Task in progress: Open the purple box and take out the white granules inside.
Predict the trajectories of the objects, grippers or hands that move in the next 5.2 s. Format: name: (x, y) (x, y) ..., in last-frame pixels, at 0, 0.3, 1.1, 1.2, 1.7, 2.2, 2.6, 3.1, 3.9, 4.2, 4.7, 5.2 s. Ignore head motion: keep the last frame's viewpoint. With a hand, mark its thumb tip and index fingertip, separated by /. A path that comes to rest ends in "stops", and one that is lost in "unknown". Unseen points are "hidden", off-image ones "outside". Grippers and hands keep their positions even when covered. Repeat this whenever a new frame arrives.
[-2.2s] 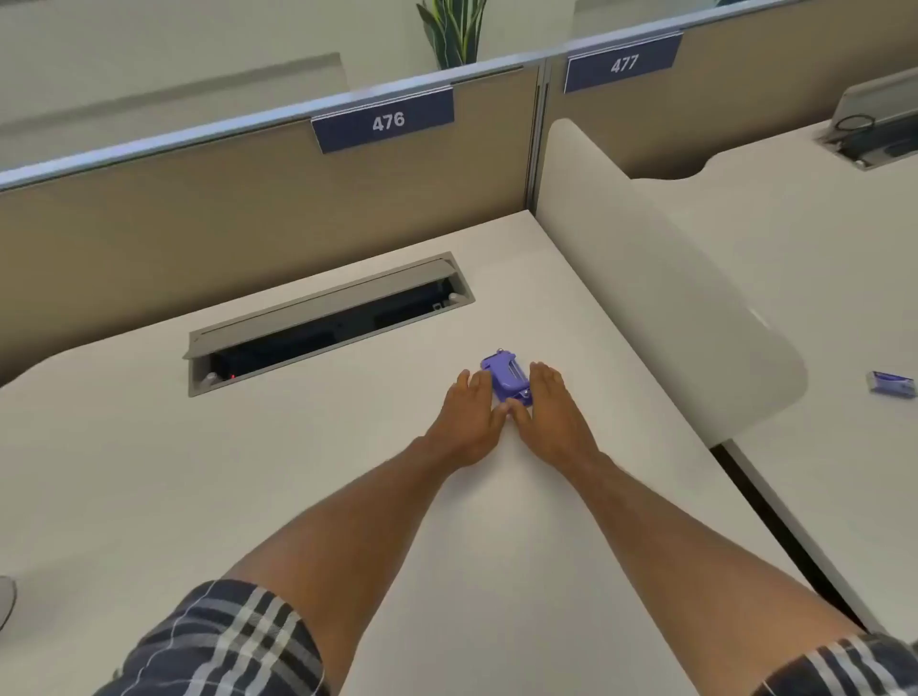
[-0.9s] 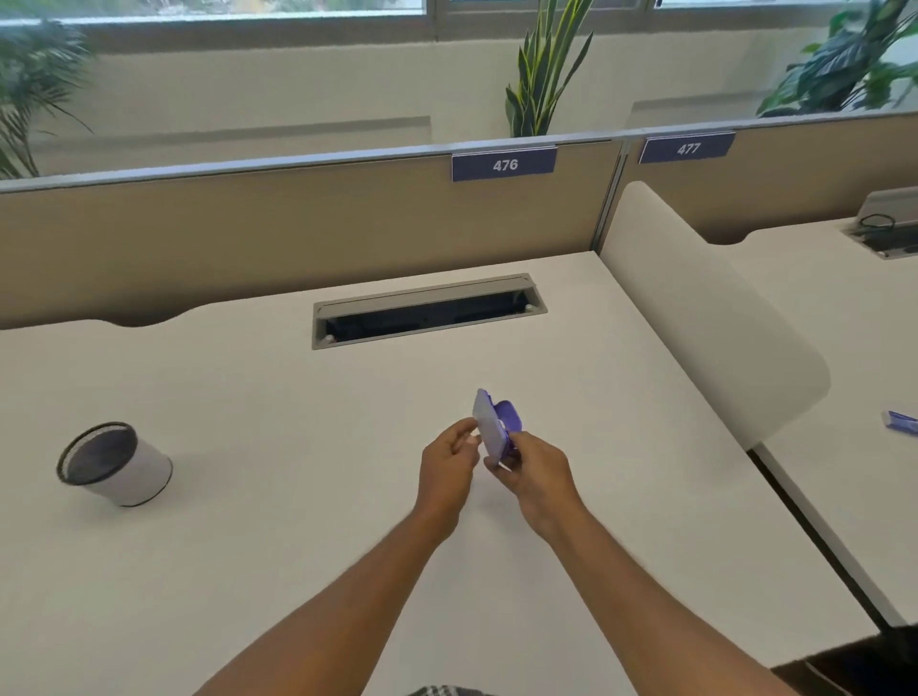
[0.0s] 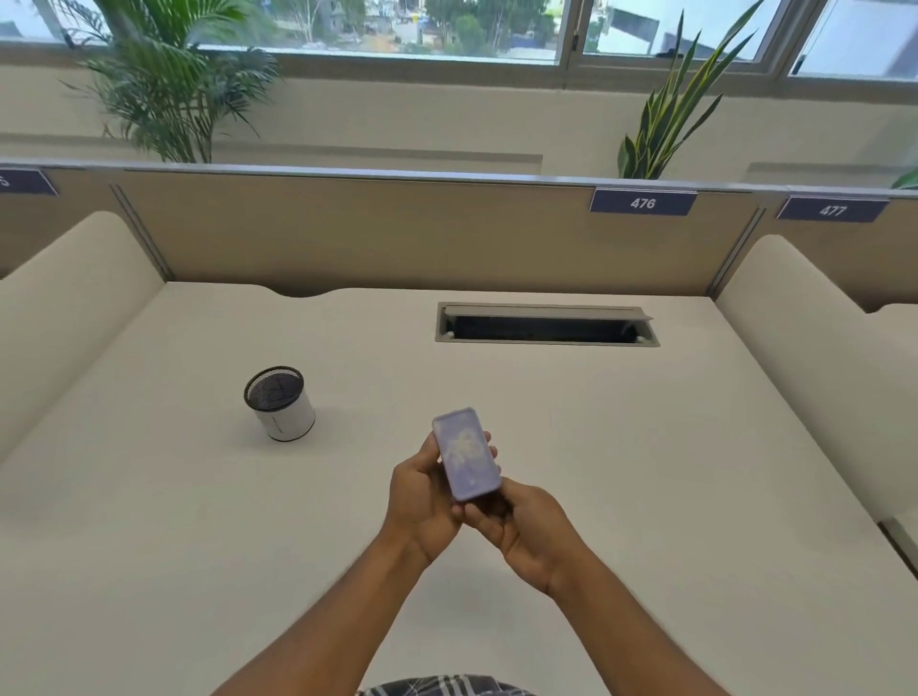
purple box (hole punch body): (466, 455) (449, 453) (448, 448) (449, 447) (449, 450) (452, 455) (456, 461) (462, 466) (465, 467) (465, 469) (454, 461) (450, 446)
translucent plastic lid: (466, 453) (448, 451) (448, 445) (448, 444) (447, 449) (451, 454) (456, 461) (461, 465) (465, 467) (464, 468) (453, 459) (450, 440)
left hand: (439, 433)/(481, 432) (421, 435)/(453, 425) (422, 435)/(445, 427) (423, 433)/(446, 426) (420, 433)/(452, 427) (424, 435)/(460, 429) (426, 435)/(462, 429) (430, 433)/(466, 428) (429, 439)/(465, 433) (429, 437)/(468, 432) (420, 431)/(460, 422) (423, 424)/(464, 429)
right hand: (486, 482)/(462, 477) (504, 472)/(492, 479) (464, 490)/(464, 479) (464, 489)/(463, 479) (471, 493)/(467, 467) (504, 479)/(478, 464) (492, 455)/(479, 436) (466, 418)/(465, 418) (439, 416)/(424, 423) (438, 417)/(426, 423) (441, 410)/(434, 386) (449, 486)/(447, 449)

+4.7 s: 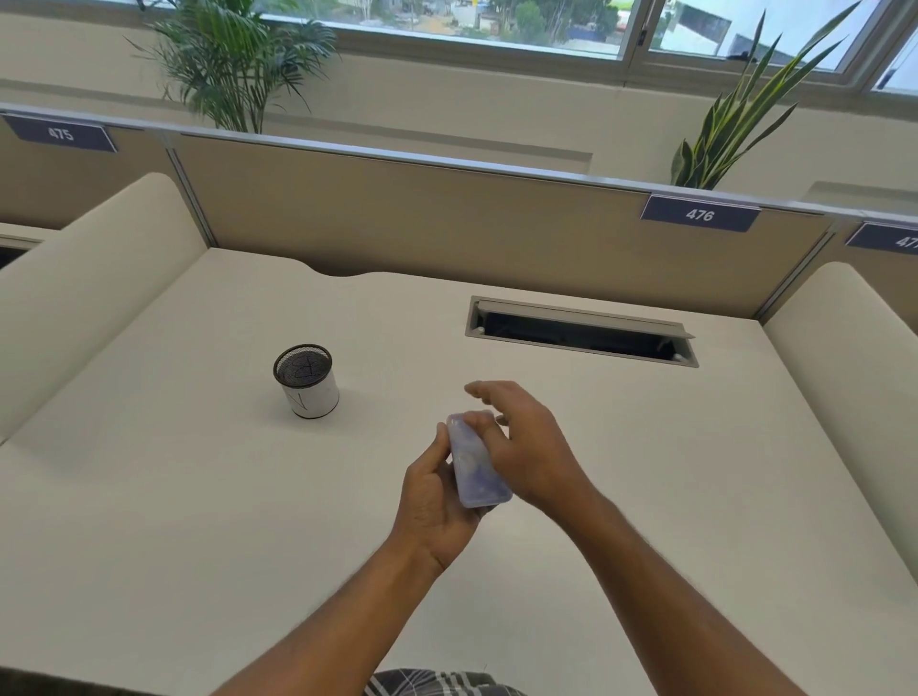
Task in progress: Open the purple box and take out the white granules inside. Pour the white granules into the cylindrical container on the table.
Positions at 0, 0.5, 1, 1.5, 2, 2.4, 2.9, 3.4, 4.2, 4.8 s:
purple box (hole punch body): (476, 464) (473, 448) (476, 449) (482, 443) (472, 440) (453, 445) (414, 442) (376, 435) (288, 340) (287, 340)
translucent plastic lid: (476, 462) (477, 440) (498, 404) (507, 398) (521, 406) (501, 417) (471, 479) (446, 482) (416, 450) (416, 450)
white granules: hidden hidden (475, 442) (481, 436) (470, 433) (451, 440) (413, 438) (376, 432) (286, 337) (296, 355)
left hand: (445, 428)/(486, 424) (448, 422)/(489, 431) (440, 428)/(473, 419) (449, 423)/(478, 413) (443, 424)/(469, 414) (427, 433)/(451, 422) (388, 432)/(413, 424) (354, 425)/(379, 417) (267, 334)/(286, 329) (274, 336)/(284, 323)
right hand: (470, 411)/(465, 385) (470, 490)/(471, 451) (520, 444)/(514, 412) (533, 436)/(517, 412) (561, 422)/(538, 414) (546, 432)/(528, 433) (495, 504)/(490, 499) (475, 498)/(491, 497) (462, 448)/(451, 435) (393, 427)/(381, 418)

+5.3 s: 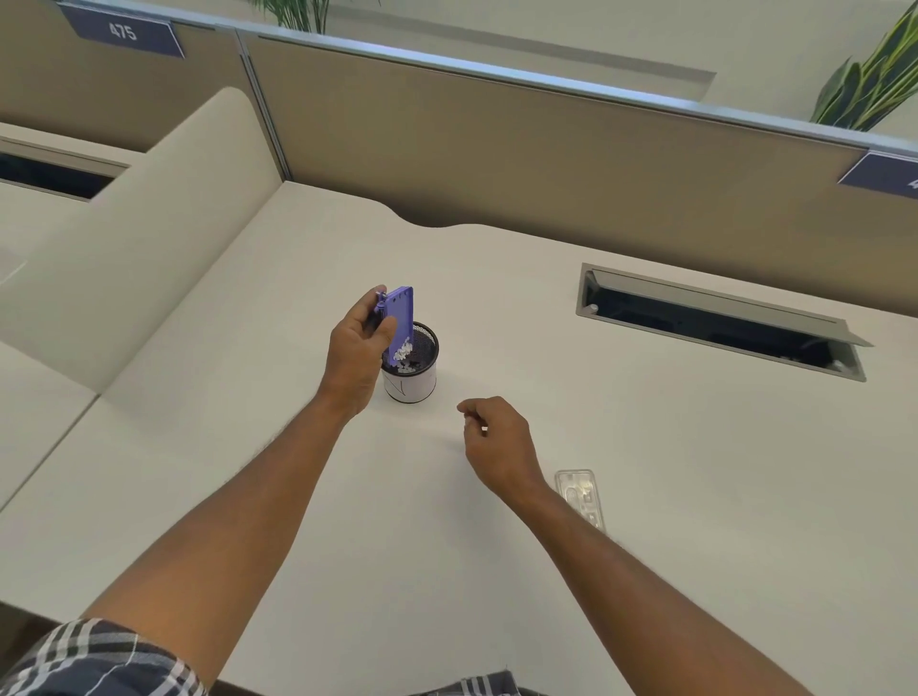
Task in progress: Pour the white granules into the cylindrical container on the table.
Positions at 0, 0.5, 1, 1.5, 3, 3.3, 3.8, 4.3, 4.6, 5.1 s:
purple box (hole punch body): (397, 323) (400, 324) (400, 324) (394, 321) (402, 325) (396, 323) (399, 319) (399, 315) (409, 312) (413, 309)
left hand: (389, 325)/(380, 294) (392, 331)/(391, 300) (392, 330)/(392, 298) (381, 325)/(380, 298) (392, 331)/(395, 299) (383, 324)/(382, 295) (385, 319)/(385, 290) (387, 317)/(383, 286) (400, 321)/(398, 287) (405, 320)/(399, 285)
right hand: (475, 419)/(460, 408) (462, 404)/(448, 394) (446, 376)/(425, 344) (434, 370)/(418, 340) (449, 372)/(423, 338) (441, 371)/(416, 338) (448, 373)/(425, 354) (444, 365)/(418, 342) (436, 367)/(411, 344) (427, 358)/(409, 335)

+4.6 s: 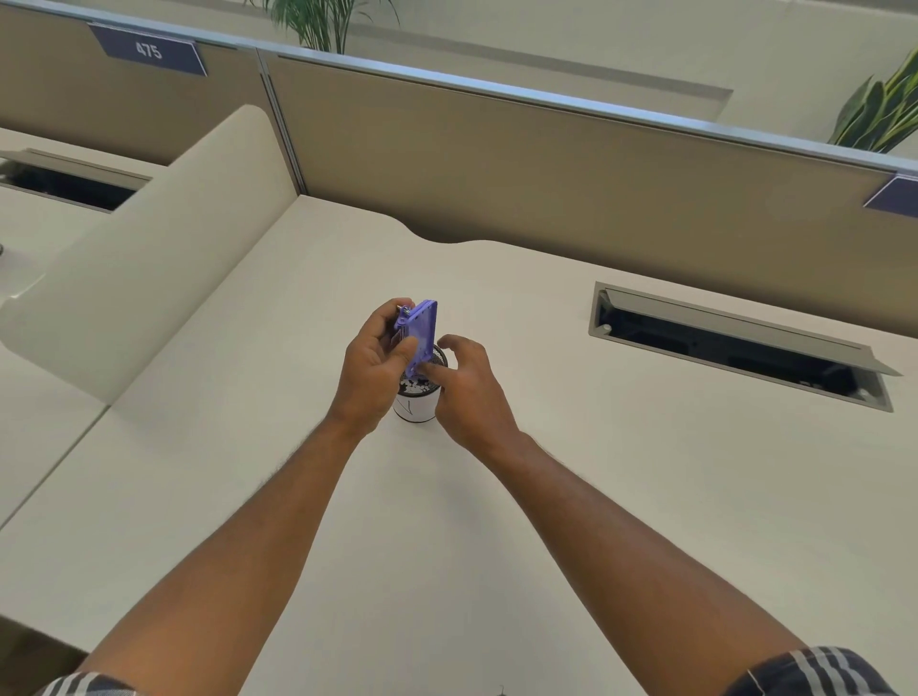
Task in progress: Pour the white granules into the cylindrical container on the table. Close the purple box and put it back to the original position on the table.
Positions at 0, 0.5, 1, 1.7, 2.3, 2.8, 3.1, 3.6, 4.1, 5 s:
purple box (hole punch body): (419, 333) (423, 330) (431, 345) (420, 343) (439, 463) (488, 527) (575, 547) (622, 533) (624, 522) (545, 522)
translucent plastic lid: hidden hidden hidden (591, 564) (594, 533) (655, 574) (711, 586) (669, 570) (656, 543) (566, 541)
left hand: (409, 342)/(408, 307) (414, 341)/(410, 305) (422, 361)/(435, 322) (399, 338)/(410, 315) (412, 458)/(425, 426) (465, 522)/(471, 485) (549, 536)/(558, 499) (611, 537)/(627, 502) (604, 503)/(613, 482) (528, 479)/(550, 464)
right hand: (445, 389)/(420, 365) (436, 380)/(418, 356) (499, 395)/(474, 367) (576, 466)/(558, 444) (573, 535)/(609, 527) (663, 577)/(646, 560) (695, 548)/(672, 561) (645, 581)/(622, 529) (629, 574)/(611, 517) (546, 557)/(558, 475)

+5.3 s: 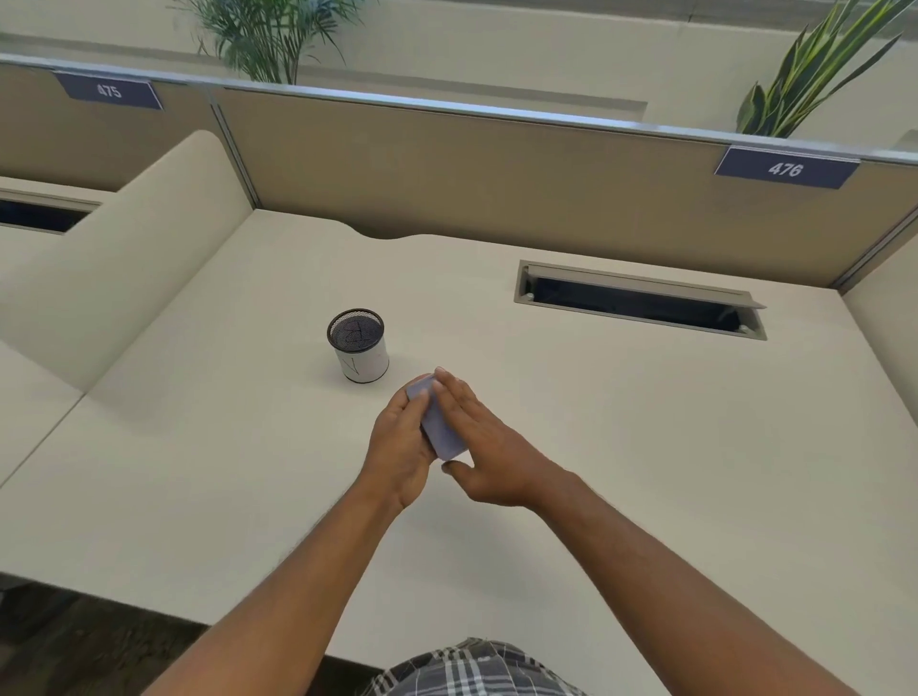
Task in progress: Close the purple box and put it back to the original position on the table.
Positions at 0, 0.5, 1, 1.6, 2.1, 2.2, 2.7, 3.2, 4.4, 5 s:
purple box (hole punch body): (436, 418) (390, 422) (383, 425) (383, 424) (374, 428) (372, 429) (353, 434) (356, 434) (369, 477) (369, 468)
translucent plastic lid: (438, 418) (388, 421) (381, 423) (380, 423) (372, 426) (369, 427) (349, 430) (351, 430) (366, 477) (366, 468)
left hand: (424, 393)/(440, 382) (369, 409)/(375, 398) (362, 412)/(370, 399) (364, 410)/(370, 397) (355, 416)/(361, 402) (353, 417)/(359, 403) (339, 427)/(343, 432) (338, 417)/(347, 410) (351, 462)/(357, 445) (350, 453)/(355, 437)
right hand: (447, 460)/(439, 379) (503, 480)/(500, 490) (487, 472)/(487, 490) (494, 475)/(490, 484) (485, 451)/(492, 453) (472, 432)/(481, 434) (365, 315)/(366, 329) (382, 329)/(371, 332) (451, 507)/(454, 518) (462, 493)/(462, 502)

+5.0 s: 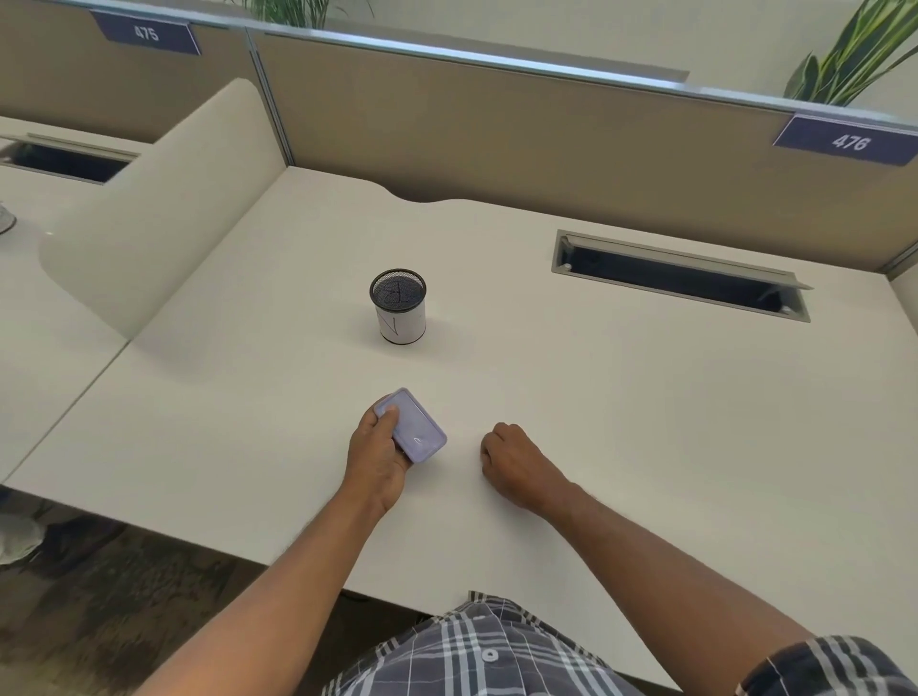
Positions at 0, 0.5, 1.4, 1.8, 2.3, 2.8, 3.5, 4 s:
purple box (hole punch body): (412, 426) (406, 399) (441, 381) (521, 386) (677, 404) (798, 406) (870, 391) (862, 385)
translucent plastic lid: (412, 425) (406, 398) (441, 379) (527, 374) hidden hidden hidden hidden
left hand: (393, 410)/(398, 396) (389, 385)/(397, 378) (428, 365)/(433, 350) (498, 366)/(508, 365) (666, 393)/(665, 379) (783, 393)/(787, 384) (862, 407)/(866, 398) (865, 405)/(861, 396)
right hand: (500, 455)/(499, 464) (438, 297)/(437, 310) (467, 386)/(457, 377) (549, 400)/(532, 392) (706, 430)/(680, 419) (826, 435)/(813, 413) (887, 421)/(875, 404) (889, 417)/(866, 408)

